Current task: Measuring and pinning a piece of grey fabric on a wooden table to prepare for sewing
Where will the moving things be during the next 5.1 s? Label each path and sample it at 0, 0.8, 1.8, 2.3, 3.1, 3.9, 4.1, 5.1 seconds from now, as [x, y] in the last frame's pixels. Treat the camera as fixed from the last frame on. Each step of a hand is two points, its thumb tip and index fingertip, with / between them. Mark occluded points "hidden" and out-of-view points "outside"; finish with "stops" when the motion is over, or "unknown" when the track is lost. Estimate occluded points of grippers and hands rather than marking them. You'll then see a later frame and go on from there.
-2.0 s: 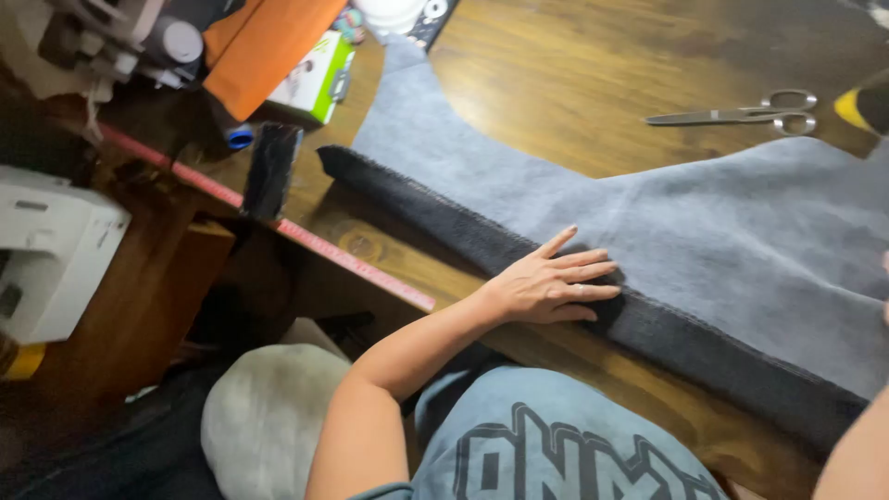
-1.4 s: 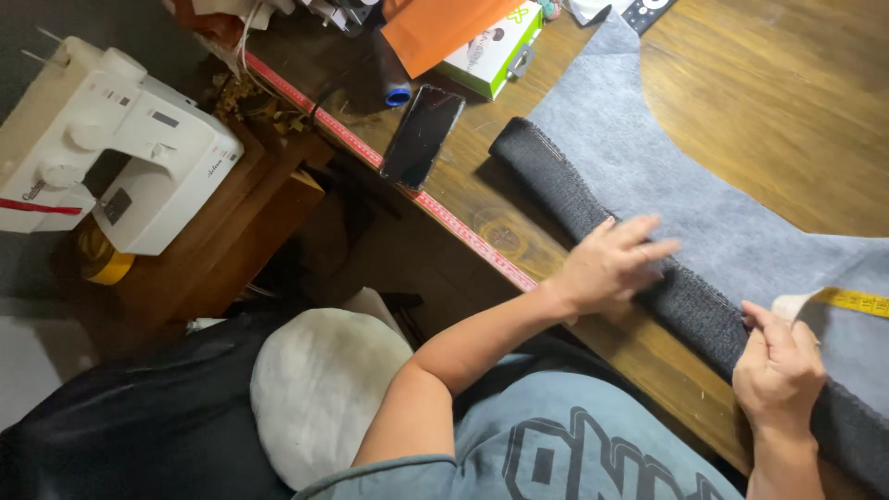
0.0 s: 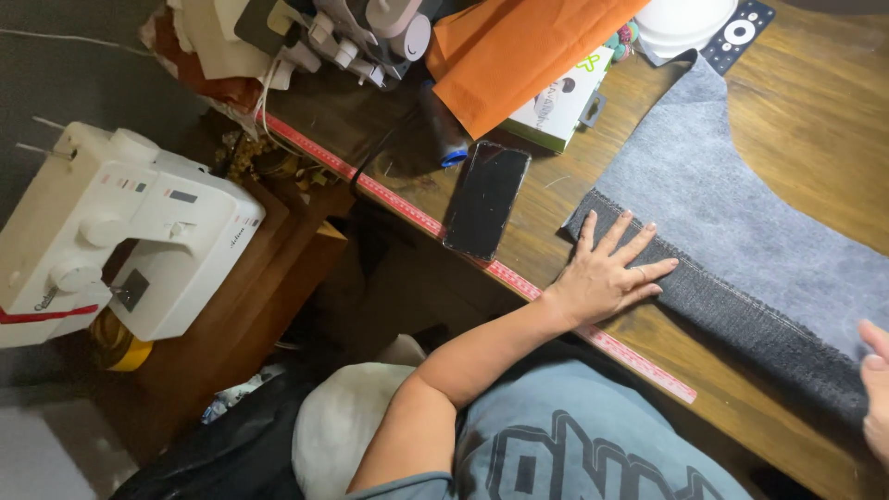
yellow measuring tape: hidden [799, 239] [753, 199] [735, 185] stops
left hand: [659, 289]/[673, 259] [611, 244]/[607, 228] [583, 239]/[575, 240] [575, 238]/[563, 246] [573, 240]/[582, 223] [578, 239]/[579, 224] [581, 241]/[588, 227] [581, 236]/[579, 228]

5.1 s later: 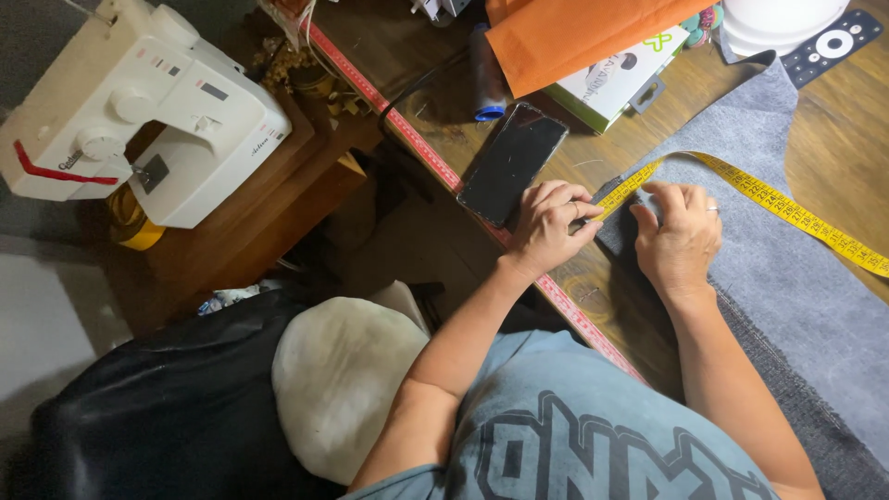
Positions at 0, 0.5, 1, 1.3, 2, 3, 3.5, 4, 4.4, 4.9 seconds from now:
yellow measuring tape: [778, 204] [774, 202] [770, 199] [768, 195] [778, 198] outside outside outside [869, 265] [863, 261]
left hand: [597, 224]/[597, 215] [594, 224]/[595, 213] [587, 223]/[587, 220] [580, 217]/[588, 217] [603, 231]/[615, 214] [611, 236]/[622, 198] [605, 246]/[613, 209] [614, 234]/[618, 198] [607, 239]/[608, 205] [604, 208]/[589, 180]
right hand: [636, 209]/[648, 197] [637, 205]/[628, 198] [640, 202]/[629, 197] [644, 203]/[628, 193] [646, 201]/[629, 193] [657, 339]/[687, 274] outside unknown

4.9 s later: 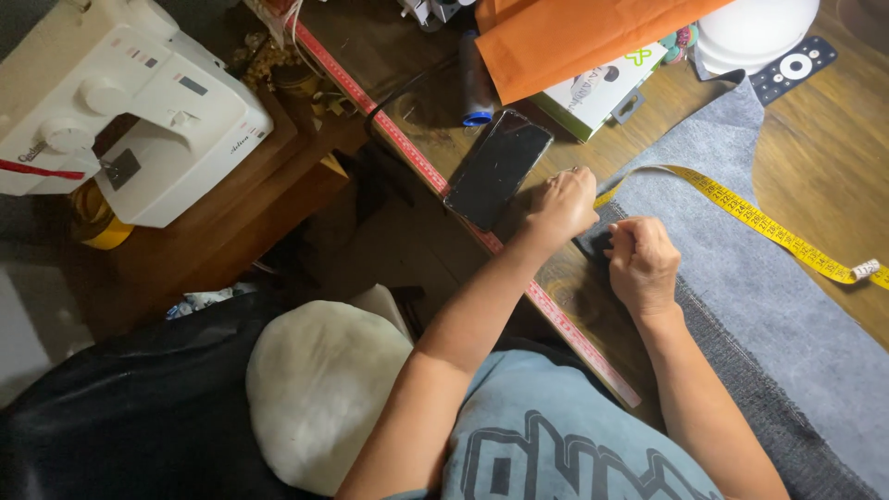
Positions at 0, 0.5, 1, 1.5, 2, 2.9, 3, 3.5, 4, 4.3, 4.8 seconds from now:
yellow measuring tape: [831, 268] [838, 273] [830, 277] [852, 279] [854, 277] [850, 275] [850, 274] [847, 274] [860, 274] [851, 268] [845, 272]
left hand: [596, 215]/[582, 188] [602, 212]/[596, 199] [598, 195]/[589, 177] [654, 229]/[651, 223] [671, 320]/[669, 269] [691, 364]/[689, 359] [696, 365]/[686, 358] [683, 361]/[710, 342] [692, 361]/[720, 340] [688, 360]/[730, 333] [696, 363]/[733, 334]
right hand: [613, 222]/[619, 231] [607, 230]/[615, 232] [606, 231]/[617, 230] [651, 229]/[645, 222] [736, 332]/[747, 338] [715, 335]/[731, 348] [723, 336]/[733, 346] [729, 337]/[730, 330] [711, 376]/[740, 348] outside outside

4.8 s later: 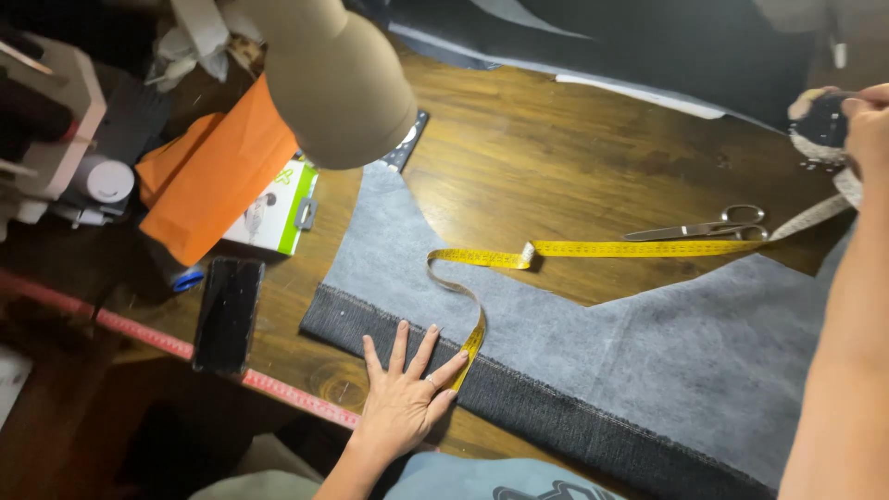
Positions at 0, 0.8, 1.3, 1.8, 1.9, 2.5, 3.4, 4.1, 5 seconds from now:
grey fabric piece: [639, 368] [639, 368] [639, 368] [639, 368] [639, 368] [627, 365] [687, 378] stops
yellow measuring tape: [514, 260] [506, 272] [502, 276] [501, 275] [502, 275] [504, 279] [509, 276] [514, 277] [525, 297]
left hand: [456, 395]/[466, 354] [449, 403]/[458, 366] [451, 405]/[452, 385] [453, 404]/[459, 374] [454, 404]/[459, 373] [456, 419]/[447, 395] [411, 387]/[421, 360] [403, 379]/[399, 374] [605, 481]/[595, 440]
right hand: [825, 90]/[835, 83] [484, 390]/[485, 395] [486, 398]/[490, 403] [477, 401]/[484, 409] [474, 399]/[482, 407] [482, 394]/[481, 391] [469, 476]/[513, 410] outside/[718, 460] [613, 445]/[600, 425]

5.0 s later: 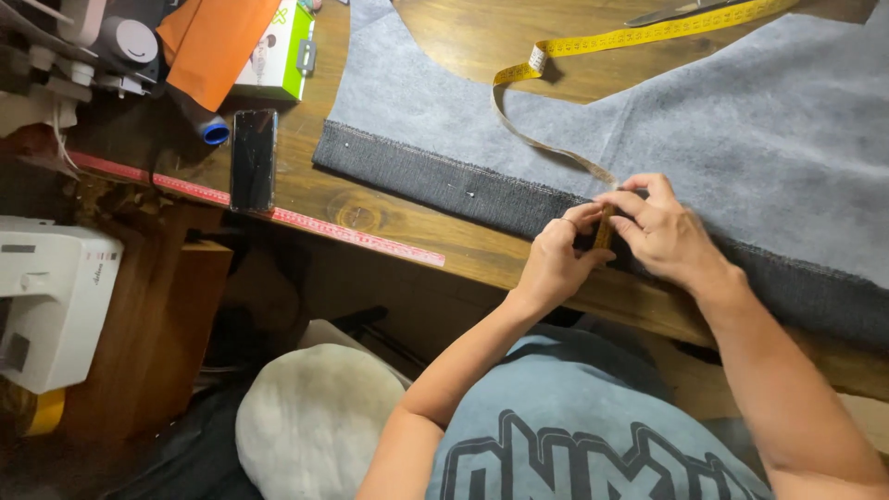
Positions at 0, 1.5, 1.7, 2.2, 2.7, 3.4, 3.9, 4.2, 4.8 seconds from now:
left hand: [610, 253]/[598, 212] [610, 246]/[620, 228] [609, 251]/[621, 223] [611, 259]/[622, 221] [667, 294]/[674, 261] [660, 292]/[668, 268] [658, 292]/[664, 271] [658, 293]/[665, 270] [635, 299]/[663, 269]
right hand: [617, 216]/[604, 200] [623, 200]/[624, 187] [622, 199]/[626, 188] [625, 197]/[622, 185] [624, 196]/[623, 183] [619, 209]/[620, 189] stops

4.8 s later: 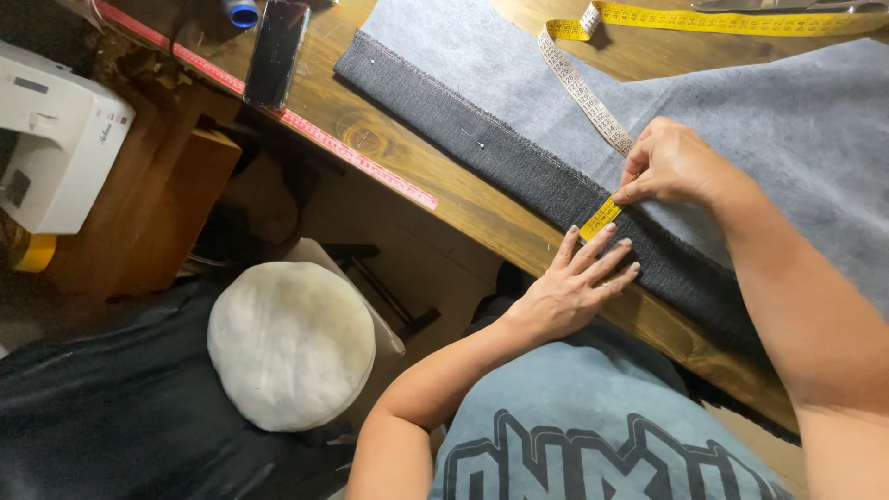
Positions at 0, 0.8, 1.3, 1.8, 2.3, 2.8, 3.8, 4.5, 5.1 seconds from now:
grey fabric piece: [743, 153] [743, 153] [743, 153] [743, 153] [743, 153] [743, 153] [743, 153] [723, 201] [714, 204]
yellow measuring tape: [567, 29] [571, 25] [572, 25] [573, 28] [566, 28] [567, 30] [569, 33] [561, 34] [589, 32]
left hand: [602, 292]/[637, 269] [590, 249]/[586, 240] [593, 246]/[592, 246] [600, 252]/[598, 262] [595, 275]/[618, 249] [594, 279]/[619, 255] [603, 276]/[615, 237] [595, 247]/[606, 232] [567, 236]/[585, 231]
right hand: [617, 201]/[625, 188] [617, 195]/[621, 171] outside [784, 81]/[787, 94] [638, 253]/[645, 257] [635, 257]/[645, 256] [631, 252]/[639, 254] [627, 241]/[631, 241] [801, 385]/[841, 344]

